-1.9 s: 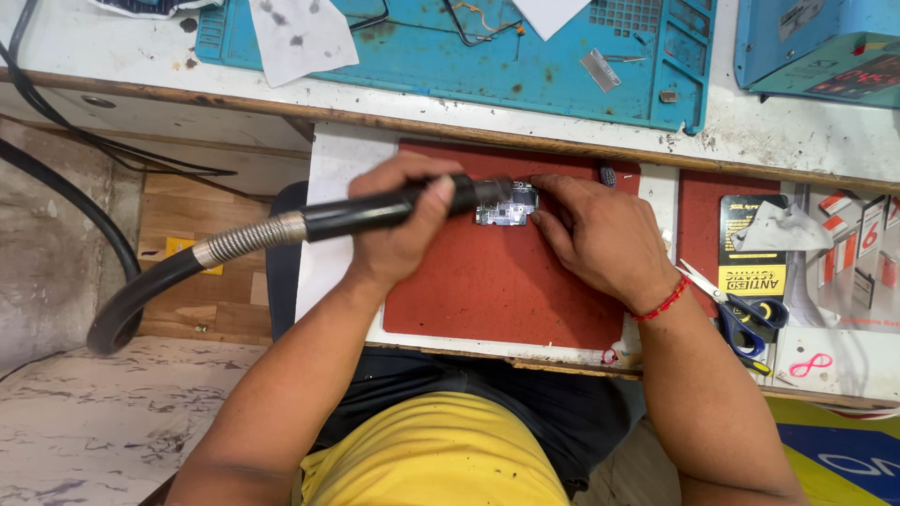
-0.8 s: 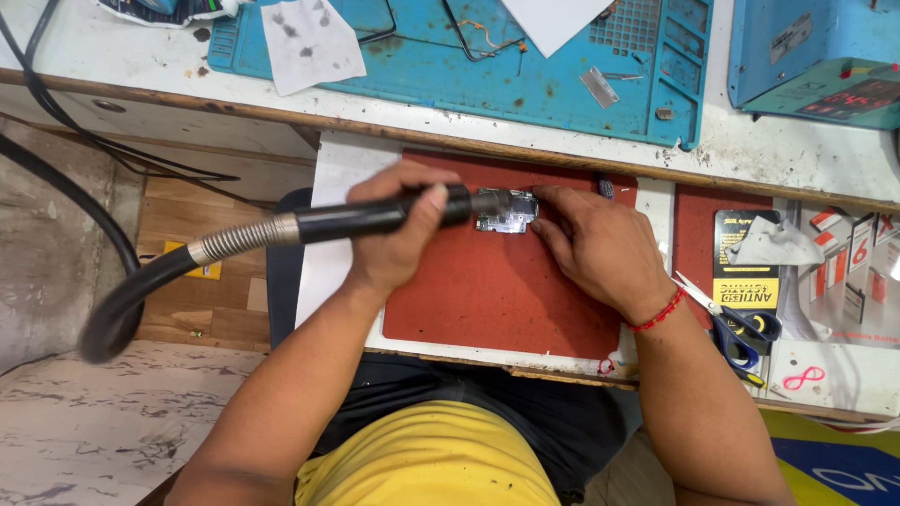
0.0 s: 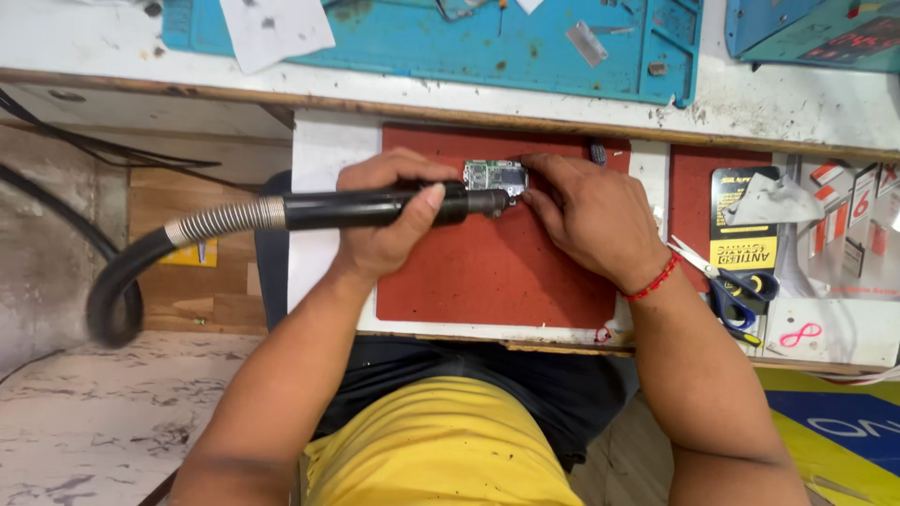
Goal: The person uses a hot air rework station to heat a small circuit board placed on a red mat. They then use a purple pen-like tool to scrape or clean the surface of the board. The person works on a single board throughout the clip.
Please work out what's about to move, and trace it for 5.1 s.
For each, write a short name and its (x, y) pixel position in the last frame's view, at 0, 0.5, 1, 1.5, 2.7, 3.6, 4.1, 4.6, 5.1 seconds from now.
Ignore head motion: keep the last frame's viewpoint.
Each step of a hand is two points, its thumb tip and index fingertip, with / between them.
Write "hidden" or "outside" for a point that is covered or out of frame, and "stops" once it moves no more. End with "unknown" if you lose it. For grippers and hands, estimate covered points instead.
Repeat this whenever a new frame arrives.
black hot air gun with hose: (373, 208) (362, 199) (359, 194) (374, 198) (372, 184) (384, 204) (380, 199) (375, 192) (390, 207)
left hand: (438, 192)/(444, 178) (426, 171)/(434, 162) (412, 161)/(418, 155) (431, 182)/(438, 169) (429, 156)/(432, 144) (448, 187)/(453, 173) (441, 177)/(446, 161) (441, 173)/(447, 160) (456, 193)/(458, 177)

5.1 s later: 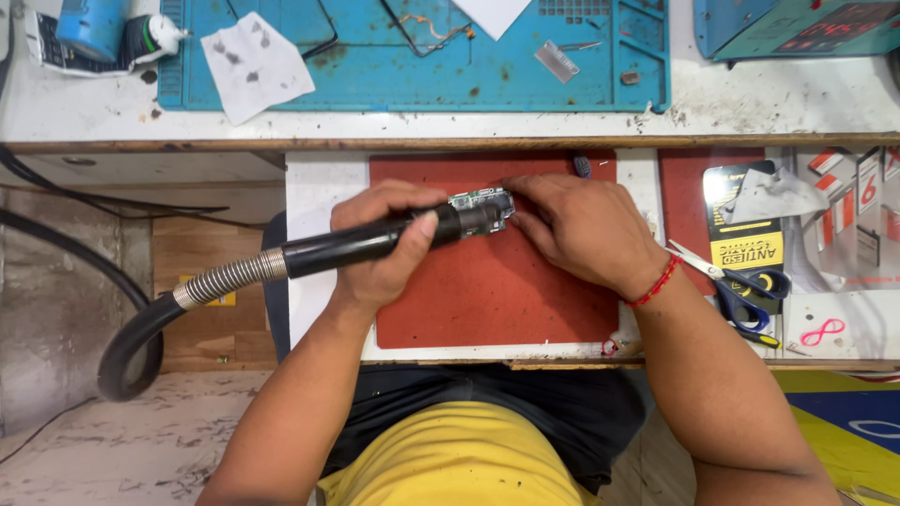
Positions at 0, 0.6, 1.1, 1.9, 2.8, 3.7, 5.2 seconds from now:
left hand: (433, 221)/(436, 204) (426, 212)/(430, 196) (424, 212)/(432, 201) (419, 206)/(425, 196) (427, 215)/(434, 202) (425, 212)/(431, 195) (417, 204)/(421, 187)

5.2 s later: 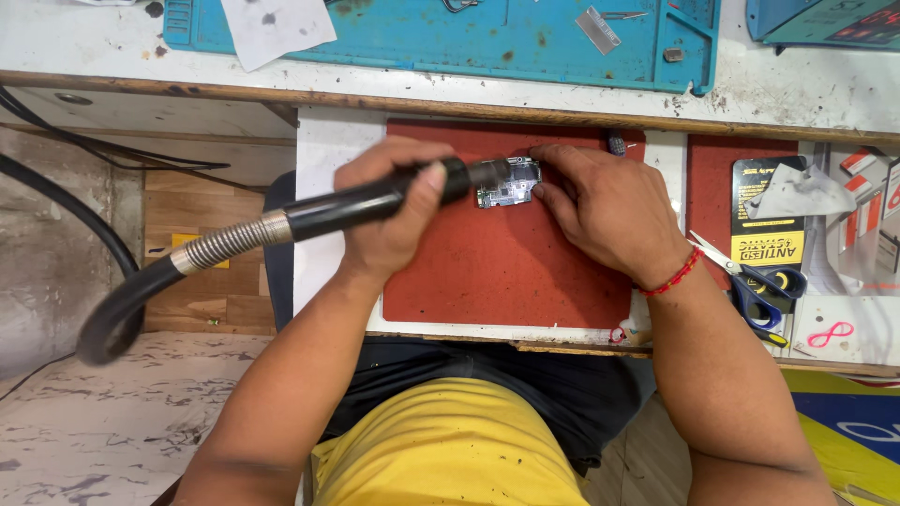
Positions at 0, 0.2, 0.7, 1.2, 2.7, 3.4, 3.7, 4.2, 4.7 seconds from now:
left hand: (439, 174)/(442, 157) (452, 191)/(455, 174) (431, 160)/(435, 147) (438, 168)/(442, 156) (436, 164)/(441, 155) (438, 168)/(445, 155) (454, 192)/(461, 173) (436, 159)/(440, 148) (451, 181)/(456, 165)

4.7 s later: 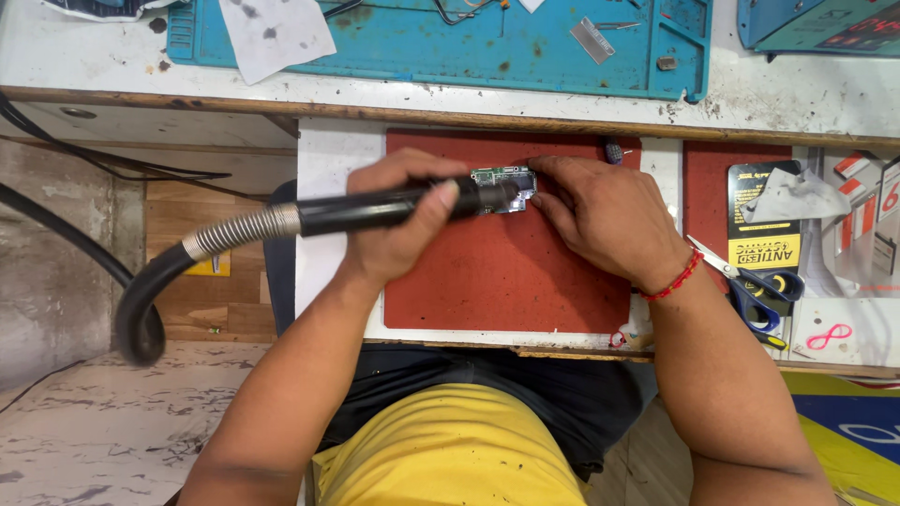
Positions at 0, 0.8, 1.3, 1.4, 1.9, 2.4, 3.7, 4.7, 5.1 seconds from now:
black hot air gun with hose: (387, 208) (375, 202) (385, 214) (369, 200) (385, 218) (383, 211) (381, 206) (385, 216) (380, 211)
left hand: (451, 190)/(456, 174) (438, 178)/(445, 168) (450, 191)/(453, 177) (429, 172)/(437, 161) (454, 198)/(457, 184) (443, 184)/(446, 169) (442, 183)/(447, 165) (450, 204)/(458, 188) (445, 194)/(454, 189)

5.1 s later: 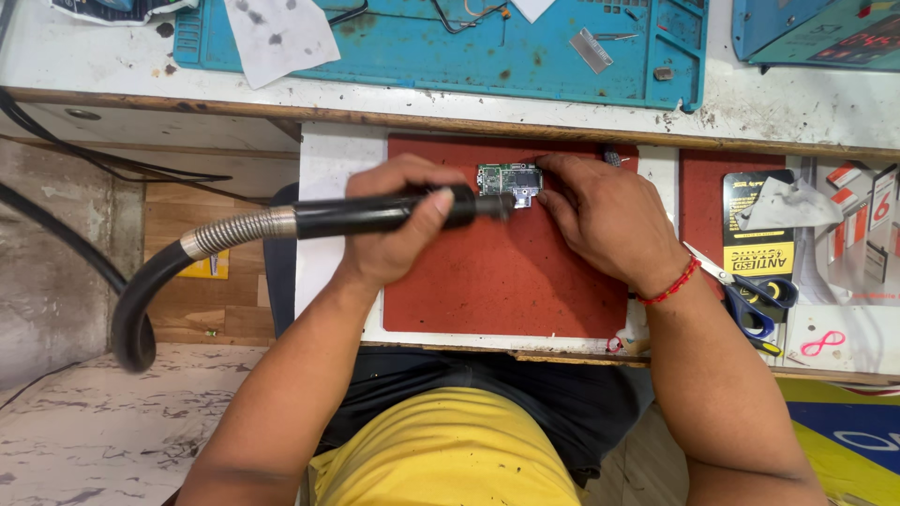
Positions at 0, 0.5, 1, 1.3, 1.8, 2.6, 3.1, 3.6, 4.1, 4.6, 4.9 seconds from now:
black hot air gun with hose: (384, 214) (394, 215) (394, 218) (392, 218) (383, 209) (426, 239) (309, 179) hidden hidden hidden outside
purple toothbrush: (612, 157) (612, 157) (612, 157) (612, 157) (612, 157) (612, 157) (612, 157) (612, 157) (612, 157) (623, 224) (556, 231)
left hand: (449, 198)/(457, 193) (460, 204)/(461, 185) (461, 208)/(465, 194) (459, 207)/(464, 192) (446, 188)/(451, 174) (501, 231)/(489, 196) (274, 211)/(292, 174) unknown
right hand: (543, 195)/(541, 162) (545, 196)/(541, 162) (545, 197)/(541, 164) (544, 198)/(542, 163) (544, 197)/(542, 164) (501, 253)/(509, 179) (511, 212)/(564, 148) (528, 192)/(596, 113) (670, 184)/(680, 180) (634, 255)/(634, 227) (573, 285)/(551, 228)

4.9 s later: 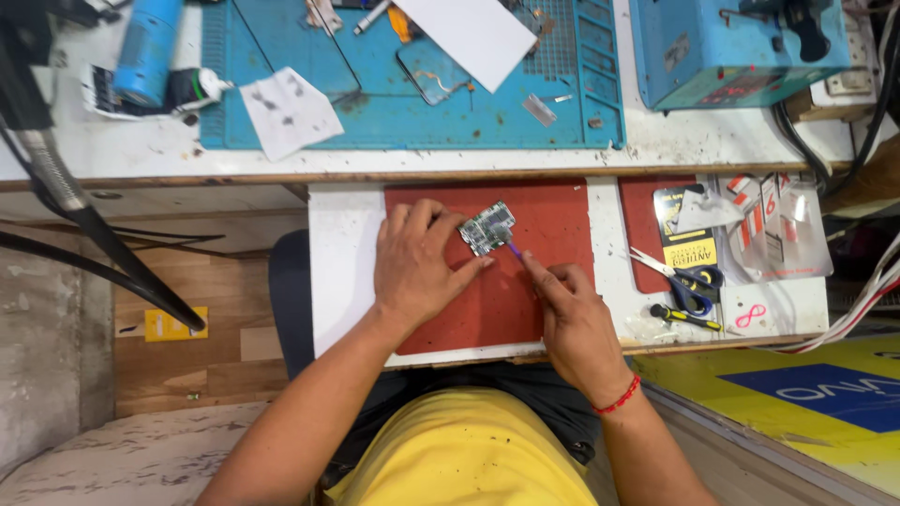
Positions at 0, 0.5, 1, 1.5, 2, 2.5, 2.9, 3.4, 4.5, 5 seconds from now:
purple toothbrush: (526, 259) (528, 239) (588, 249) (515, 259) (506, 260) (520, 250) (501, 243) (497, 261) (511, 245) (520, 238)
metal tweezers: hidden hidden (590, 285) (634, 271) stops
right hand: (547, 300)/(524, 257) (545, 285)/(519, 240) (608, 308)/(595, 254) (541, 298)/(521, 256) (543, 295)/(517, 257) (548, 288)/(525, 246) (534, 280)/(510, 244) (540, 287)/(510, 250) (540, 291)/(510, 251) (549, 275)/(525, 240)

